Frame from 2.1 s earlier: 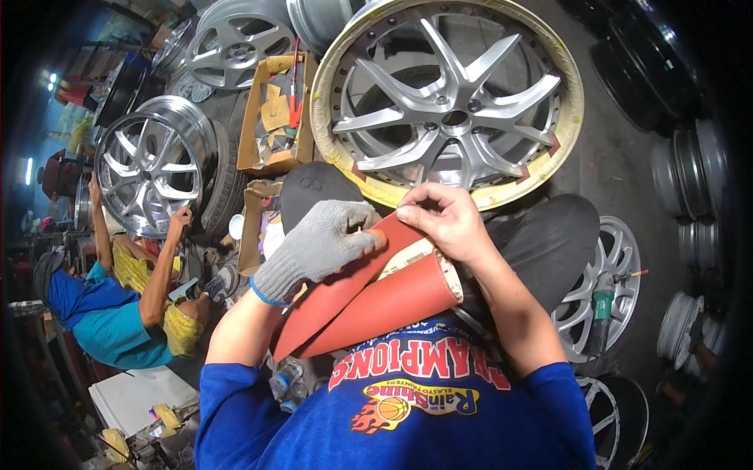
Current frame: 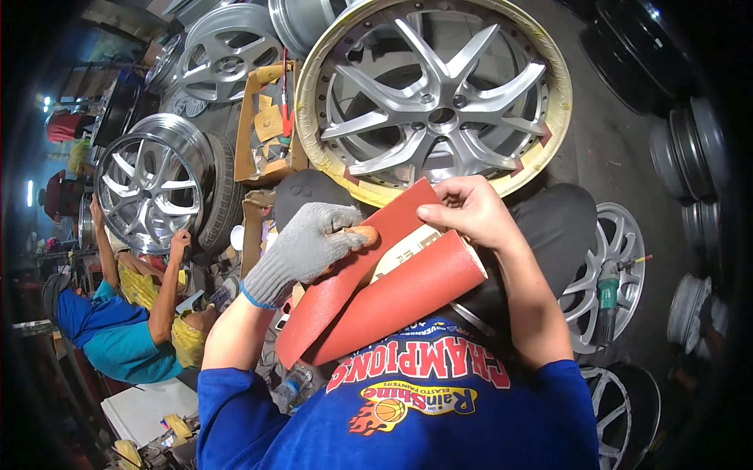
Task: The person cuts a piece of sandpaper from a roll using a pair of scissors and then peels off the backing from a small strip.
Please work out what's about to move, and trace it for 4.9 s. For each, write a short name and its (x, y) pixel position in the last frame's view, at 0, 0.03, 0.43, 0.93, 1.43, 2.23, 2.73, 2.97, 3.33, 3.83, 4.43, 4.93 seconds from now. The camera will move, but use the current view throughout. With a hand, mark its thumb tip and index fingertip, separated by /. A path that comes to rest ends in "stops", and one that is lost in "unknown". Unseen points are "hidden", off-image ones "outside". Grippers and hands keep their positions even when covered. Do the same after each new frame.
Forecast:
red sandpaper roll: (379, 282) (379, 282) (388, 285) (393, 282) (398, 283) (406, 282) (408, 278) (412, 278) (407, 266) (402, 264) (396, 268) (391, 270)
left hand: (365, 238)/(361, 243) (367, 237)/(362, 243) (396, 254)/(380, 253) (393, 244)/(382, 237) (379, 248)/(354, 242) (377, 247)/(358, 236) (364, 240)/(349, 237) (362, 242)/(353, 231) (355, 230)/(348, 220) (344, 226)/(345, 219) (358, 236)/(353, 219) (351, 227)/(355, 217)
right hand: (422, 212)/(422, 209) (421, 214)/(421, 209) (417, 220)/(415, 212) (425, 218)/(425, 204) (421, 221)/(421, 214) (421, 227)/(422, 219) (405, 215)/(407, 209) (406, 219)/(412, 214) (395, 215)/(403, 207) (397, 220)/(397, 199) (370, 211)/(373, 193) (356, 208)/(357, 190)

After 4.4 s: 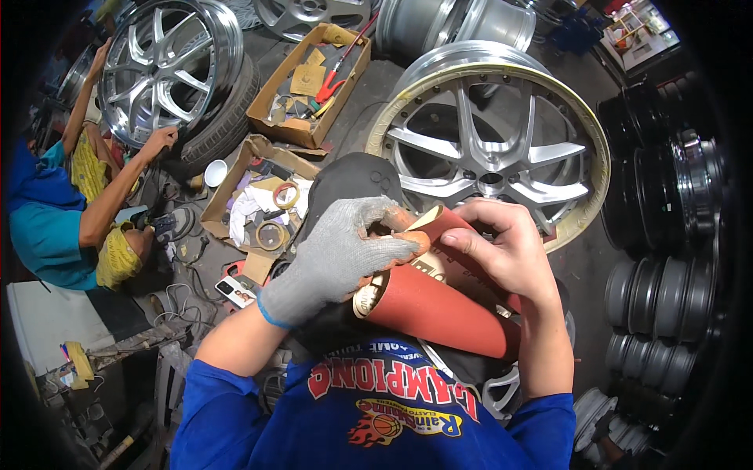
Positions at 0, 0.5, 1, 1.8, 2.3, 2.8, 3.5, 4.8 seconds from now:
left hand: (417, 253)/(411, 233) (420, 243)/(418, 234) (427, 248)/(422, 232) (430, 251)/(428, 236) (425, 246)/(422, 240) (426, 246)/(425, 229) (411, 224)/(410, 213) (410, 218)/(408, 212)
right hand: (445, 239)/(447, 222) (439, 230)/(440, 213) (445, 228)/(452, 216) (455, 217)/(453, 205) (450, 220)/(456, 214) (454, 210)/(461, 209) (451, 218)/(462, 213) (454, 224)/(466, 220)

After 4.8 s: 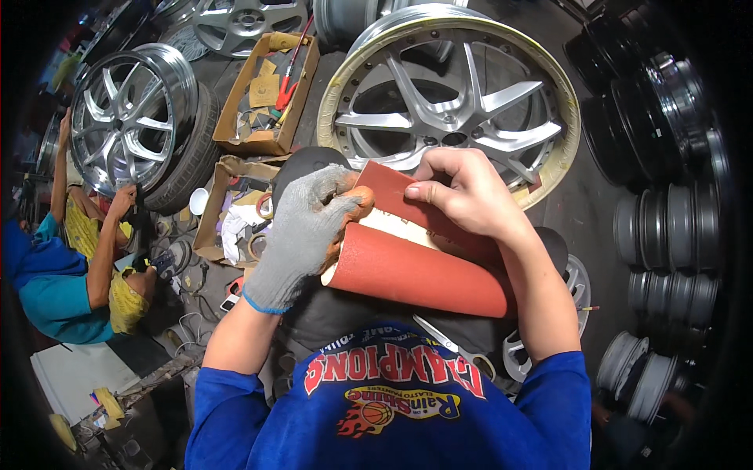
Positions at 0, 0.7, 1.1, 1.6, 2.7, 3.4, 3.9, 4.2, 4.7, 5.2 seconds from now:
red sandpaper roll: (419, 258) (420, 256) (419, 255) (418, 254) (425, 259) (430, 258) (435, 258) (436, 258) stops
left hand: (361, 199)/(362, 192) (368, 180)/(370, 172) (367, 182)/(368, 168) (392, 191)/(381, 171) (386, 186)/(370, 183) (389, 194)/(373, 189) (387, 196)/(370, 190) (388, 197)/(372, 191) (388, 200)/(374, 193) (383, 203)/(367, 192)
right hand: (410, 193)/(423, 186) (389, 190)/(408, 187) (390, 175)/(400, 178) (394, 170)/(402, 172) (405, 182)/(411, 177) (425, 185)/(435, 183) (422, 187)/(433, 181) (428, 194)/(439, 190) (436, 191)/(451, 193) (439, 201)/(459, 197)

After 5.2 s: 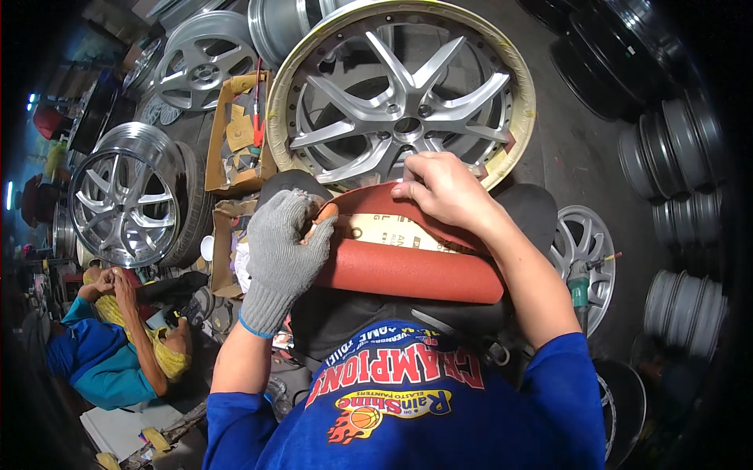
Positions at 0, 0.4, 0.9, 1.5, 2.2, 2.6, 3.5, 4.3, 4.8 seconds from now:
red sandpaper roll: (407, 254) (410, 257) (386, 250) (406, 251) (398, 246) (386, 249) (360, 293) (363, 316) (372, 310)
left hand: (331, 212)/(315, 207) (308, 210)/(302, 211) (293, 206)/(288, 208) (308, 212)/(300, 210) (300, 206)/(294, 199) (279, 209)/(273, 209) (264, 291)/(262, 298) (278, 342)/(272, 326) (269, 359)/(267, 337)
right hand: (395, 192)/(415, 182) (388, 194)/(401, 186) (385, 192)/(394, 186) (415, 201)/(424, 190) (441, 221)/(451, 193) (443, 218)/(446, 194) (418, 235)/(418, 224) (442, 266)/(449, 259) (448, 318)/(420, 256)

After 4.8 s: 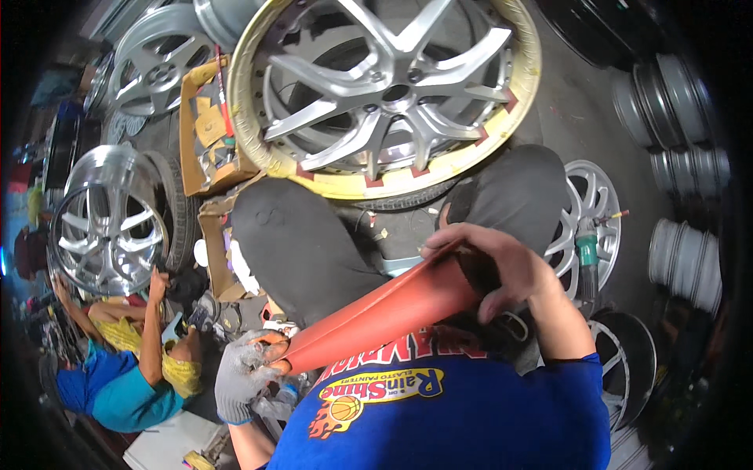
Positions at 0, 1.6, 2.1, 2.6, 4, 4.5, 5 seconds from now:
red sandpaper roll: (386, 310) (388, 321) (378, 331) (377, 322) (395, 321) (394, 316) (406, 316)
left hand: (287, 372)/(280, 348) (334, 343)/(334, 317) (339, 352)/(335, 328) (351, 360)/(334, 321) (391, 333)/(389, 305) (398, 330)/(389, 301) (393, 315)/(387, 300)
right hand: (469, 317)/(431, 249) (432, 300)/(419, 263) (425, 330)/(397, 283) (431, 315)/(405, 289) (418, 320)/(417, 308) (427, 329)/(416, 281) (430, 295)/(424, 284)

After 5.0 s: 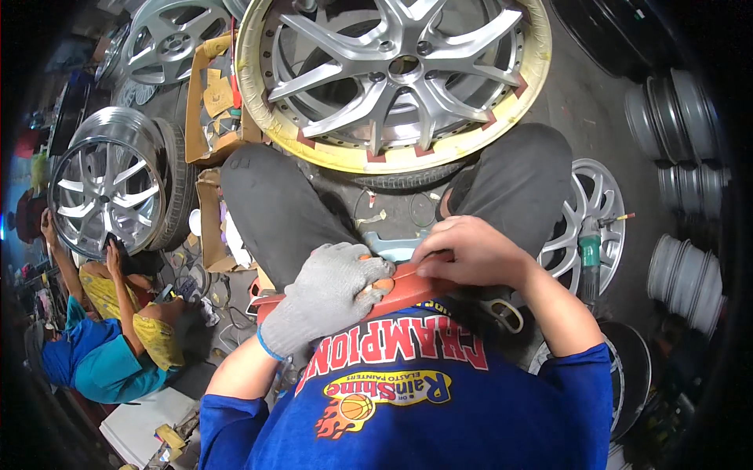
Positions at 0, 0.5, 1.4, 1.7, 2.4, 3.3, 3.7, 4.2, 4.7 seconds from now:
red sandpaper roll: (398, 291) (394, 287) (402, 282) (402, 280) (392, 277) (367, 288) (361, 291) (350, 290) (340, 291)
left hand: (384, 289)/(379, 274) (387, 278)/(377, 263) (396, 261)/(394, 247) (395, 261)/(393, 246) (387, 263)/(378, 251) (363, 273)/(350, 265) (359, 269)/(344, 261) (334, 273)/(316, 266) (308, 282)/(296, 271)
right hand: (425, 271)/(420, 259) (414, 269)/(414, 266) (417, 255)/(422, 245) (428, 249)/(438, 239) (419, 243)/(427, 233) (383, 260)/(387, 255) (375, 261)/(379, 257) (367, 256)/(371, 252) (349, 261)/(355, 254)

